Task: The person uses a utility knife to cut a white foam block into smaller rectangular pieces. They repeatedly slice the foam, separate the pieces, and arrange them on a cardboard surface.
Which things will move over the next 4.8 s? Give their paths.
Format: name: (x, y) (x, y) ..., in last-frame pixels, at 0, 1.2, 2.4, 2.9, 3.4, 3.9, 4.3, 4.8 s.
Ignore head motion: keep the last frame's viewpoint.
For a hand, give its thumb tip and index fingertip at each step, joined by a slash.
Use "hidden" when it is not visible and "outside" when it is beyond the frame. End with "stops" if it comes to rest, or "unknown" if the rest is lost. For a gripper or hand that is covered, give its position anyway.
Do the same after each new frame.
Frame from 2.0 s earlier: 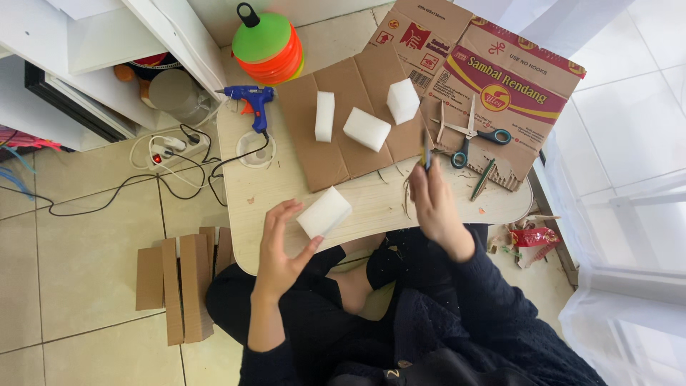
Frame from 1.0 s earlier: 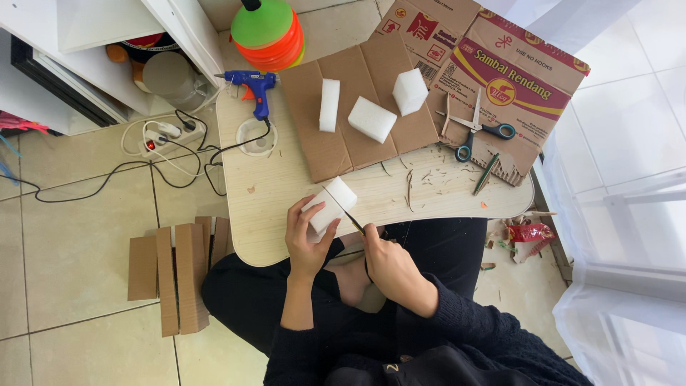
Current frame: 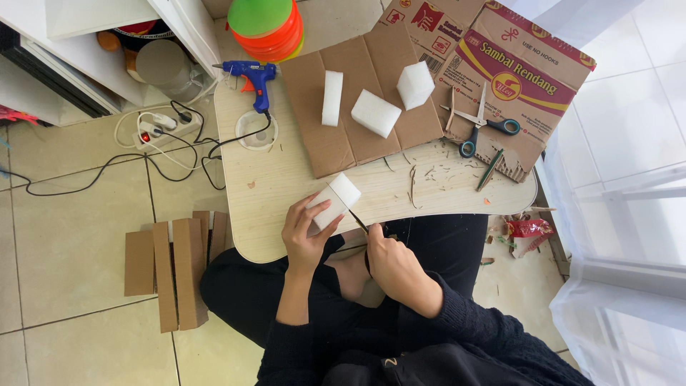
left hand: (340, 214)/(328, 202) (337, 224)/(308, 199) stops

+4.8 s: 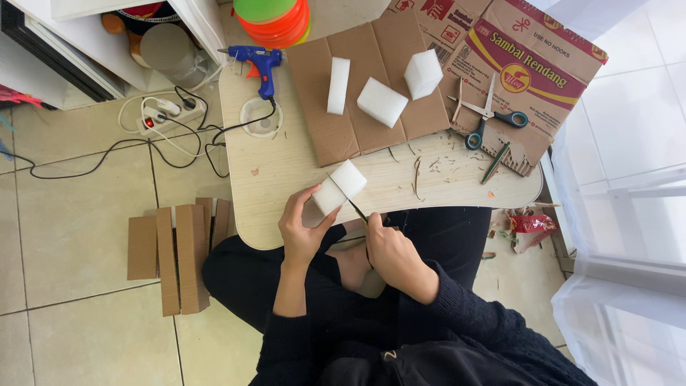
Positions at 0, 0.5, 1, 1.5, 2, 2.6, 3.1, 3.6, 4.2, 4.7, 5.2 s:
black and yellow utility knife: (364, 219) (364, 218) (366, 221) (362, 217) (366, 222) (361, 216) (364, 219) (361, 215) (368, 225) (375, 234) (425, 219)
white foam block: (332, 193) (332, 193) (332, 194) (333, 194) (334, 194) (332, 192) (332, 193) (333, 192) (335, 195) (326, 200) (311, 215)
left hand: (337, 207)/(317, 185) (337, 207)/(317, 186) (337, 208)/(317, 187) (337, 208)/(318, 186) (337, 208)/(318, 186) (337, 207)/(316, 186) (337, 209)/(315, 188) (338, 208)/(316, 186) (340, 209)/(316, 189) (336, 211)/(311, 191) (302, 224)/(293, 202)
right hand: (370, 235)/(376, 235) (368, 231)/(374, 232) (371, 236)/(377, 240) (368, 232)/(373, 231) (372, 239)/(376, 238) (368, 233)/(371, 231) (370, 234)/(374, 236) (368, 229)/(369, 229) (377, 238)/(378, 240) (383, 245)/(385, 241) (416, 240)/(424, 243)

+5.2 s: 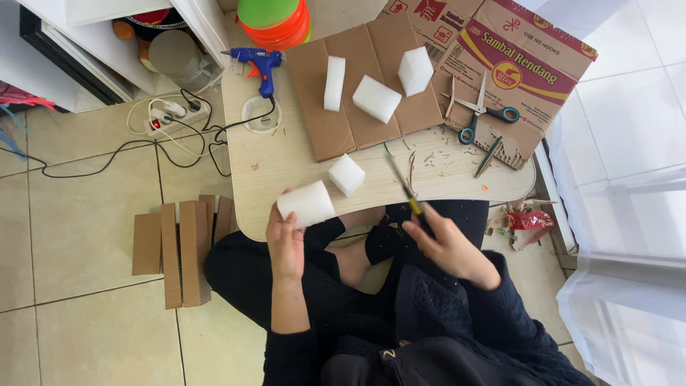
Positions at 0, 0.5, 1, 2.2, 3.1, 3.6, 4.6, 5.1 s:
black and yellow utility knife: (415, 207) (414, 170) (430, 162) (417, 229) (435, 208) (432, 190) (433, 202) (426, 203)
white foam block: (305, 205) (361, 215) (368, 207) (370, 203) (381, 213) (375, 205) stops
left hand: (296, 213)/(288, 192) (359, 242)/(340, 200) (369, 229)/(350, 197) (356, 206)/(382, 191) (353, 229)/(373, 189) (374, 221)/(354, 183) (375, 227)/(370, 191) (373, 223)/(368, 189)
right hand: (406, 227)/(414, 231) (387, 229)/(405, 198) (398, 211)/(412, 190) (413, 234)/(408, 229) (398, 219)/(395, 186) (434, 188)/(420, 171) (428, 206)/(412, 205) (423, 206)/(409, 204)

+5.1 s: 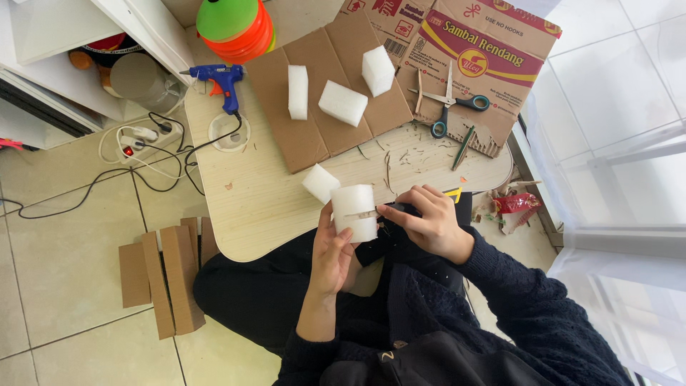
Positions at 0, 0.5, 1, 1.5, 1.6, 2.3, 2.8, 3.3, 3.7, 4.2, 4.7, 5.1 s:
black and yellow utility knife: (397, 208) (403, 200) (404, 193) (416, 152) (408, 157) (400, 148) stops
white foam block: (355, 213) (355, 213) (356, 214) (356, 229) (356, 237) (276, 210) (312, 209) (319, 211) (317, 210) (318, 212) (300, 217) (291, 215)
small white foam piece: (320, 182) (320, 182) (320, 182) (320, 182) (320, 182) (324, 184) (337, 192) (337, 193) (339, 197) (339, 195) (322, 199) (312, 198)
wide white foam piece: (343, 103) (343, 103) (343, 103) (343, 103) (343, 103) (343, 103) (343, 103) (343, 103) (343, 103) (343, 103) (343, 103) (329, 114)
left hand: (348, 232)/(341, 197) (348, 231)/(347, 196) (350, 231)/(349, 197) (327, 224)/(355, 193) (331, 232)/(357, 203) (276, 214)/(257, 189) (333, 214)/(300, 191) (345, 216)/(317, 194) (344, 218)/(315, 193) (343, 221)/(322, 189) (327, 221)/(307, 195) (319, 220)/(296, 196)
right hand: (395, 211)/(382, 210) (403, 204)/(383, 202) (397, 198)/(385, 197) (410, 152)/(411, 145) (406, 160)/(403, 154) (329, 184)/(324, 158) (361, 192)/(341, 173) (353, 188)/(332, 180) (341, 220)/(353, 189) (344, 215)/(341, 182) (354, 150)/(346, 115) (324, 140)/(314, 80)

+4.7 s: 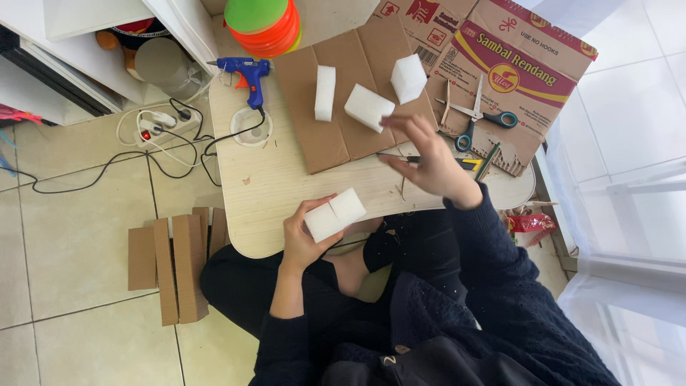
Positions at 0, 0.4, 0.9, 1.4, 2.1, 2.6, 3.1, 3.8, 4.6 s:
wide white foam piece: (369, 108) (360, 121) (371, 194) (361, 198) stops
thin white foam piece: (325, 92) (325, 92) (325, 92) (325, 92) (325, 92) (325, 92) (381, 161) (376, 193) (375, 194)
left hand: (348, 229)/(330, 201) (339, 227)/(318, 200) (340, 228)/(320, 200) (340, 231)/(322, 201) (343, 230)/(320, 204) stops
right hand: (384, 161)/(381, 125) (352, 146)/(349, 86) (364, 210)/(381, 174) (363, 215)/(369, 188) (358, 216)/(352, 183) (379, 107)/(327, 80) (367, 174)/(380, 150) (375, 213)/(368, 179) (369, 218)/(360, 181)

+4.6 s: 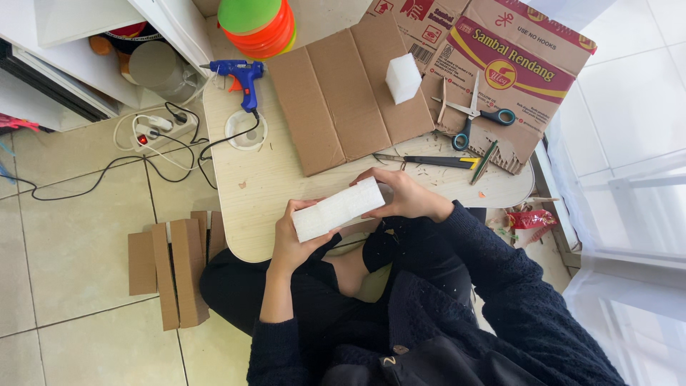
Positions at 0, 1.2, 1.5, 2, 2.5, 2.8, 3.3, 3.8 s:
chunky white foam piece: (403, 78) (407, 169) (401, 177) (413, 180) (418, 176) (415, 177) (392, 186) (383, 179)
left hand: (340, 234)/(315, 208) (340, 233)/(314, 207) (341, 232)/(314, 206) (340, 233)/(315, 207) (341, 233)/(314, 206) (341, 233)/(314, 207) (337, 233)/(311, 206) (332, 223)/(303, 199)
right hand: (365, 218)/(355, 181) (406, 190)/(405, 157) (400, 200)/(402, 154) (417, 194)/(419, 146) (437, 164)/(409, 159) (417, 196)/(422, 158) (388, 208)/(379, 172) (370, 213)/(370, 167)

